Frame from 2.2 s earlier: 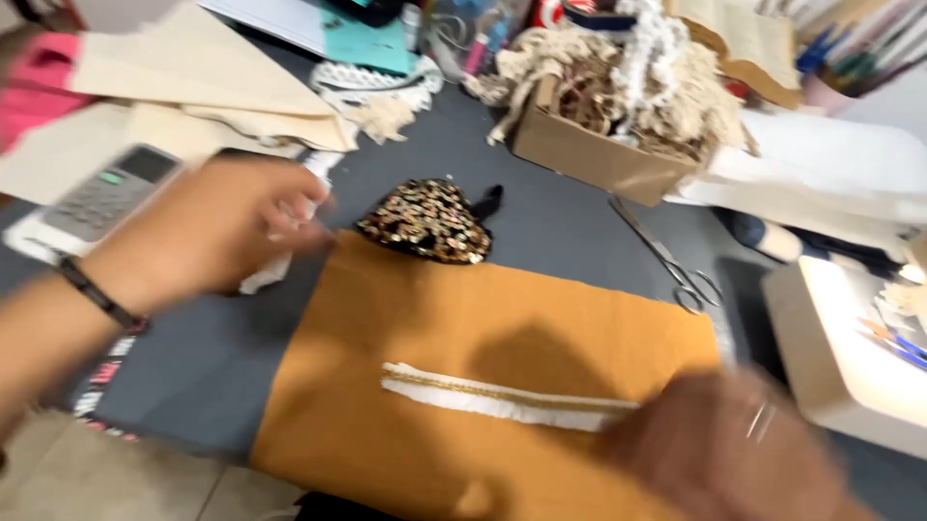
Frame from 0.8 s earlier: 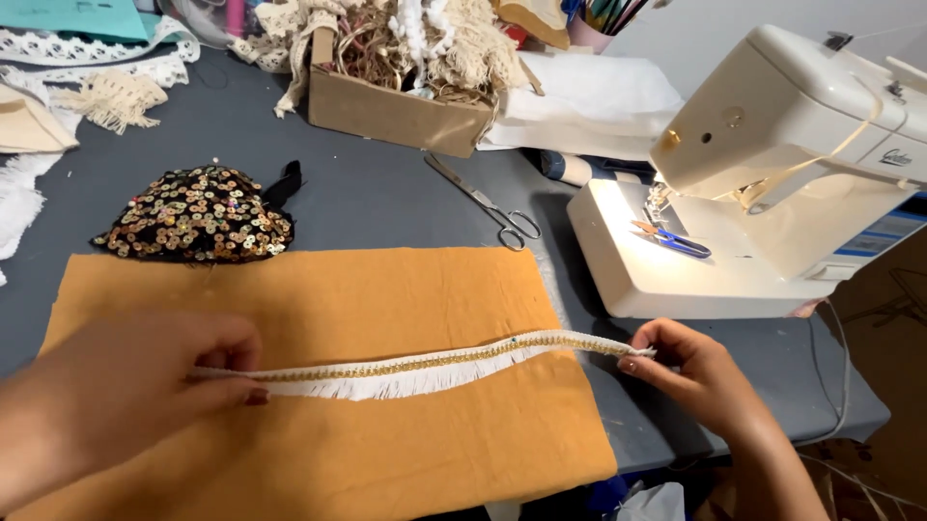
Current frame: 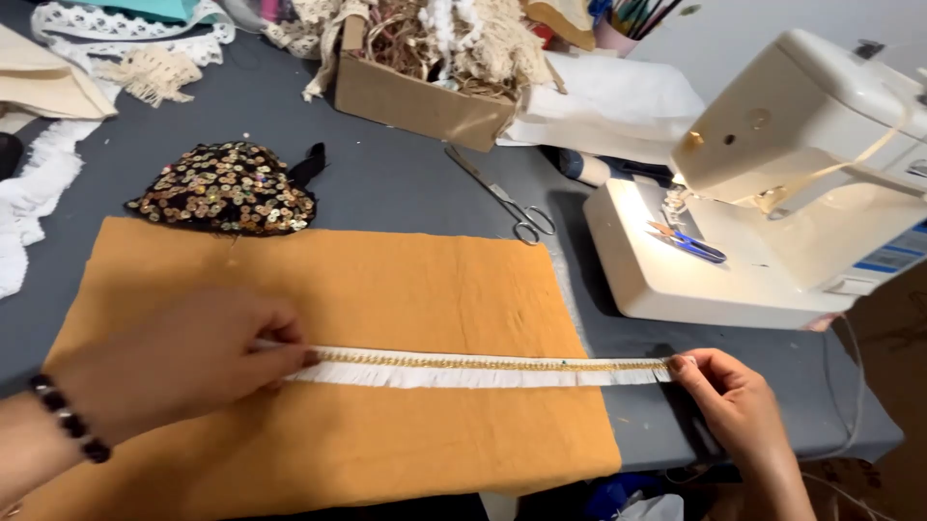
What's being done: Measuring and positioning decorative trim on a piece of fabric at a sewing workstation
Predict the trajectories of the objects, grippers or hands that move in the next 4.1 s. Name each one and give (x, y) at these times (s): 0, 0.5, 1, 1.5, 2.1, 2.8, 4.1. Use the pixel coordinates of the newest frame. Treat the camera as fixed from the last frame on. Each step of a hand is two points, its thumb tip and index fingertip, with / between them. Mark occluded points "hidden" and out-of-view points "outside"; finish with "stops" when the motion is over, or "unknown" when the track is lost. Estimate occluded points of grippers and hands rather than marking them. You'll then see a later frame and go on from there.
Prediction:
white fringe trim with gold braid: (463, 369) (481, 366) (392, 359) (379, 356) (406, 360) (426, 365) (418, 367)
left hand: (307, 355)/(287, 374) (334, 378)/(289, 350) (304, 363)/(296, 341) (288, 360)/(283, 339) (308, 370)/(299, 350) (311, 344)/(293, 348) (318, 358)/(293, 356)
right hand: (678, 362)/(674, 377) (547, 406)/(539, 330) (437, 393)/(388, 353) (394, 369)/(375, 323) (391, 365)/(391, 352) (429, 355)/(430, 353) (421, 369)/(413, 359)

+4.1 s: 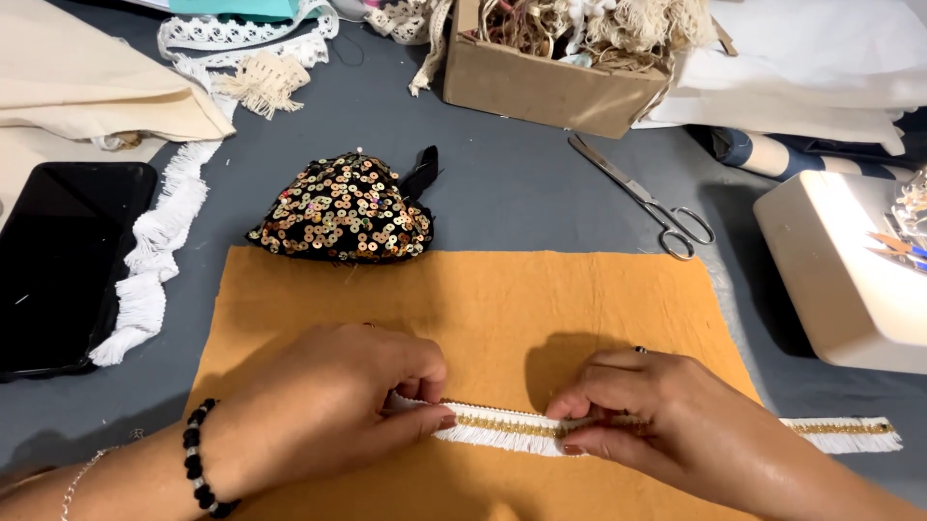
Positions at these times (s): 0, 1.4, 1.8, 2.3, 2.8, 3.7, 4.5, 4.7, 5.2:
white fringe trim with gold braid: (558, 433) (465, 427) (471, 428) (466, 423) (482, 428) (557, 449) (517, 442) (509, 439) (506, 431)
left hand: (442, 417)/(415, 412) (416, 395)/(401, 398) (394, 417)/(391, 402) (391, 376)/(396, 391) (392, 376)/(404, 394) (452, 410)/(436, 403) (444, 433)/(443, 426) stops
right hand: (566, 443)/(554, 426) (522, 482)/(479, 423) (513, 481)/(472, 422) (518, 486)/(472, 424) (519, 484)/(473, 414) (552, 427)/(530, 411) (521, 438)/(526, 443) (522, 435)/(524, 438) (519, 431)/(528, 434)

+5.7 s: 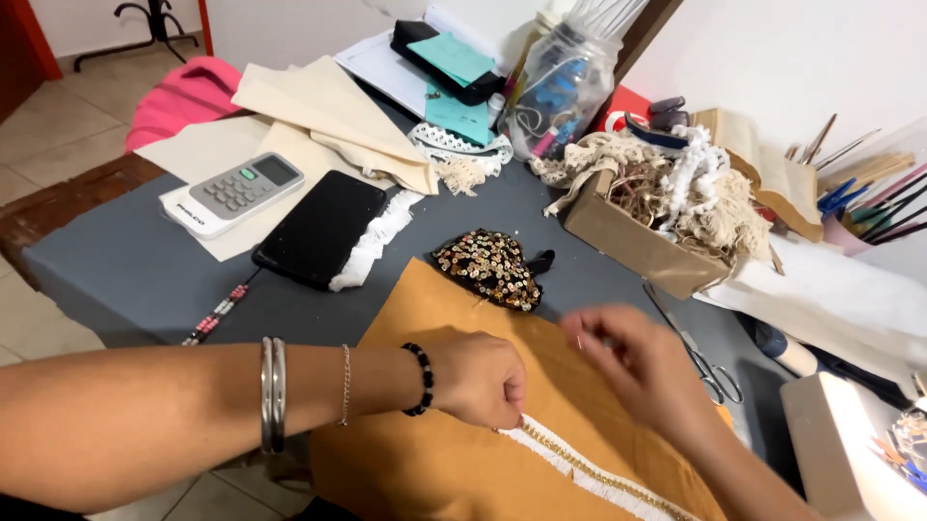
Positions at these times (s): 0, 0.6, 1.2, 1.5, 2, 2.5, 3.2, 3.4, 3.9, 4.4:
white fringe trim with gold braid: (637, 499) (640, 492) outside outside (698, 516) (692, 517) outside stops
green-headed sewing pin: hidden hidden hidden (580, 421) (564, 429) (554, 433) (554, 434) hidden hidden hidden
left hand: (514, 419)/(502, 427) (512, 406)/(510, 418) (512, 410)/(507, 421) (536, 431)/(522, 423) (528, 421)/(521, 431) (529, 427)/(526, 436) (540, 436)/(526, 440) (536, 434)/(530, 428) (523, 417)/(536, 436) (528, 430)/(536, 434)
right hand: (578, 341)/(564, 329) (516, 275)/(517, 273) (599, 415)/(592, 431) (596, 420)/(589, 436) (584, 435)/(578, 443) (574, 439)/(568, 446) (563, 448)/(563, 442) (562, 449)/(572, 456) (567, 450)/(568, 458) (551, 463)/(559, 426)

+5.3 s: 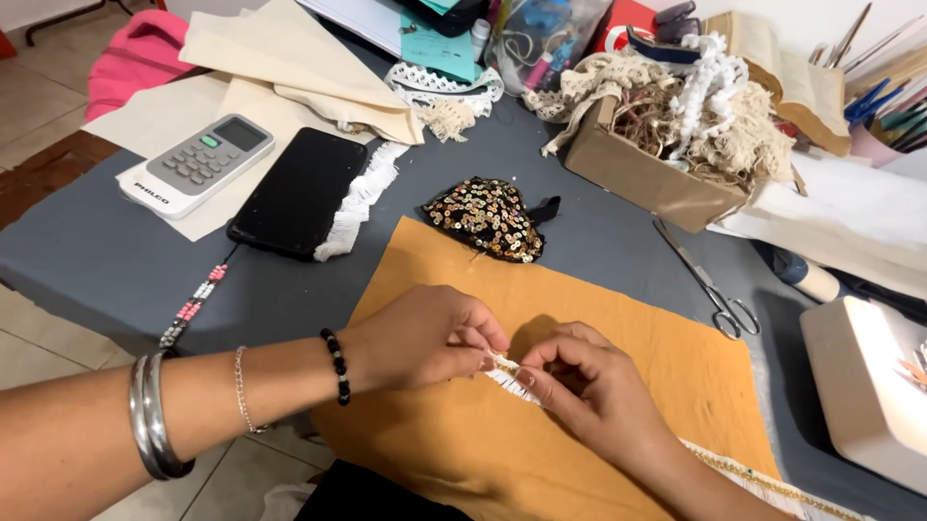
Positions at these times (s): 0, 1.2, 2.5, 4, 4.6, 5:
white fringe trim with gold braid: (695, 454) (657, 442) (608, 424) (553, 379) (553, 341) (553, 345)
green-headed sewing pin: hidden (548, 392) (497, 378) (438, 335) (448, 304) (451, 304)
left hand: (481, 361)/(497, 354) (491, 360)/(505, 360) (392, 346)/(415, 328) (350, 300)/(357, 292) (386, 284)/(389, 294) (382, 281)/(387, 284)
right hand: (524, 376)/(524, 375) (773, 434)/(741, 431) outside (855, 443)/(859, 434) (764, 397)/(757, 394) (755, 399)/(756, 389)

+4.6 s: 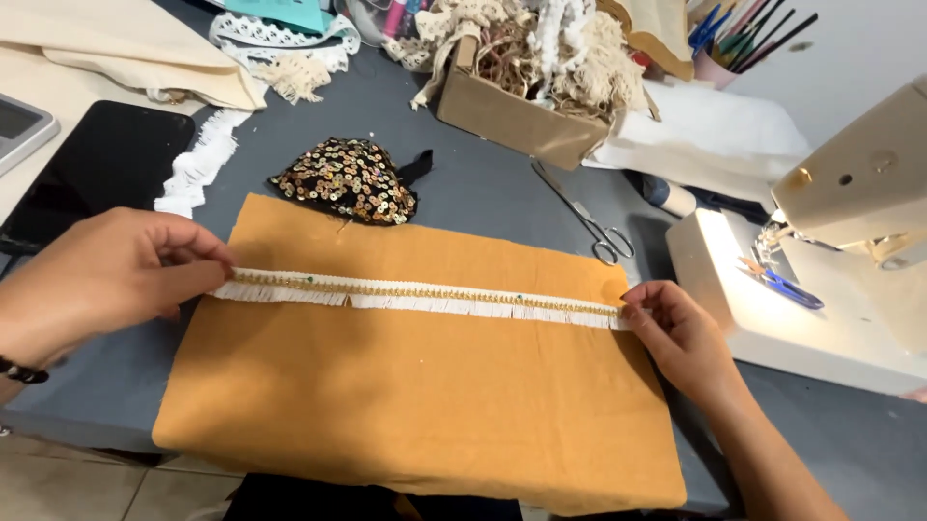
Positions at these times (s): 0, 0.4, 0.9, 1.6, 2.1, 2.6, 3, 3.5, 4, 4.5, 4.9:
white fringe trim with gold braid: (432, 297) (434, 300) (442, 326) (436, 308) (440, 307) (447, 305) (444, 302) (437, 300) (438, 326) (430, 318) (431, 317)
green-headed sewing pin: (309, 279) (315, 279) (297, 300) (319, 285) (318, 285) (316, 280) (318, 277) (320, 277) (304, 294) stops
left hand: (227, 270)/(236, 280) (226, 267)/(237, 270) (197, 283)/(207, 275) (237, 273)/(234, 272) (168, 267)/(175, 221) (269, 384)/(286, 280) (254, 320)/(274, 267) (258, 279)/(237, 277) (217, 287)/(208, 289) (233, 298)/(237, 276) (237, 275)/(236, 231)
right hand: (630, 309)/(626, 308) (623, 312)/(625, 304) (689, 331)/(685, 320) (633, 328)/(636, 318) (754, 387)/(747, 350) (633, 402)/(637, 324) (665, 350)/(647, 314) (626, 325)/(628, 324) (666, 337)/(666, 343) (633, 334)/(630, 336) (665, 352)/(655, 328)

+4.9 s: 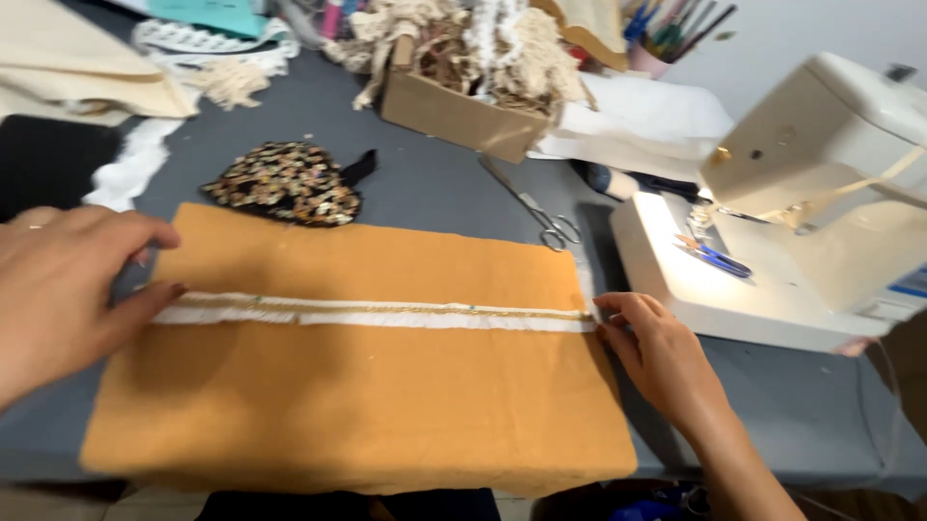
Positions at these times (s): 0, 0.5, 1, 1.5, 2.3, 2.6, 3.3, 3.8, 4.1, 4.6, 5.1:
white fringe trim with gold braid: (382, 314) (355, 317) (356, 318) (351, 320) (374, 306) (374, 306) (374, 306) (374, 306) (374, 306) (388, 307) (358, 306)
black pincushion with gold sequins: (285, 184) (285, 184) (285, 184) (285, 184) (285, 184) (285, 184) (308, 184) (329, 127) (320, 130) stops
left hand: (177, 287)/(173, 242) (573, 410)/(571, 319) (581, 407)/(571, 314) (585, 418)/(575, 319) (454, 328)/(467, 265) (415, 319)/(414, 289) (284, 219)/(296, 138) (302, 142)/(301, 90) (186, 269)/(183, 263) (163, 322)/(166, 285) (150, 290)/(145, 294)
right hand: (608, 329)/(599, 308) (623, 336)/(588, 310) (625, 336)/(596, 307) (615, 332)/(582, 312) (603, 356)/(578, 284) (518, 253)/(498, 239) (503, 271)/(491, 255) (509, 272)/(498, 259) (500, 276)/(489, 262) (293, 412)/(242, 306) (264, 422)/(203, 310)

